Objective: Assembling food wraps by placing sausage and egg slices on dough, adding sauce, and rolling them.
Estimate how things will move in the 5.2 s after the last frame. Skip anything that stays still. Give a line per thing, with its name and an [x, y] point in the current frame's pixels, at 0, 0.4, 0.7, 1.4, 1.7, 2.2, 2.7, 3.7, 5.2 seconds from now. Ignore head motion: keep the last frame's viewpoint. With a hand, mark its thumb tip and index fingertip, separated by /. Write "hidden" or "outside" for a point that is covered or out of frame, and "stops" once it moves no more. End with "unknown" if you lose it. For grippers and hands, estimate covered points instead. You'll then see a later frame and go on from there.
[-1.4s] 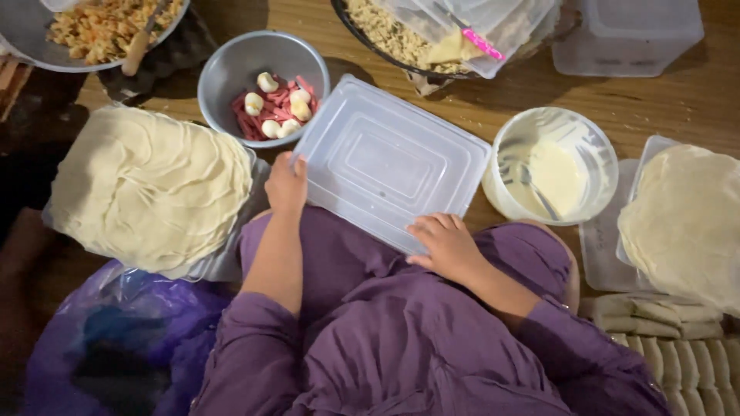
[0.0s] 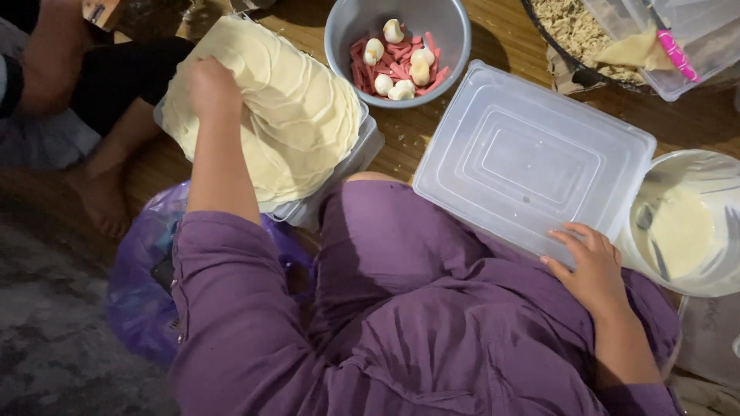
thin round dough wrapper: hidden [214, 80] [217, 75] [242, 123] [514, 206] [582, 311] [593, 305] [583, 237] [576, 222]
left hand: [225, 73]/[219, 75] [192, 75]/[196, 81] [201, 64]/[202, 65] [220, 140]/[208, 107] [520, 266]/[529, 236] [596, 306]/[594, 294] [619, 313]/[621, 312] [534, 284]/[553, 271] [263, 53]/[277, 43]
right hand: [545, 263]/[553, 237] [549, 267]/[557, 240] [550, 268]/[559, 242] [514, 263]/[528, 219] [513, 259]/[554, 229] [658, 335]/[646, 333] [701, 355]/[690, 353] [614, 309]/[615, 293] [659, 256]/[660, 252]

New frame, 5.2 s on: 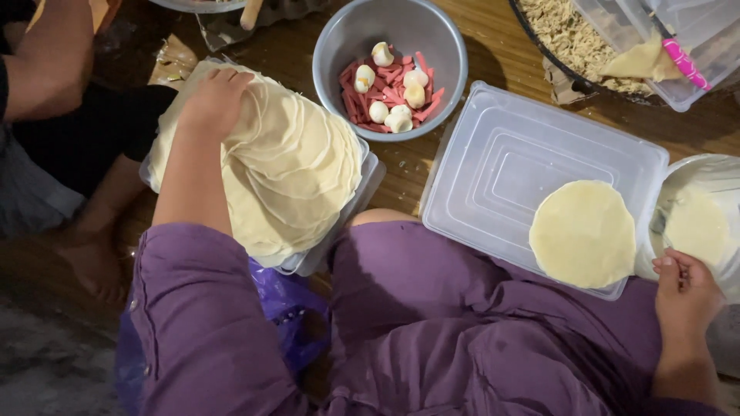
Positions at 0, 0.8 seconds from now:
left hand: [237, 96]/[250, 82] [224, 109]/[219, 97]

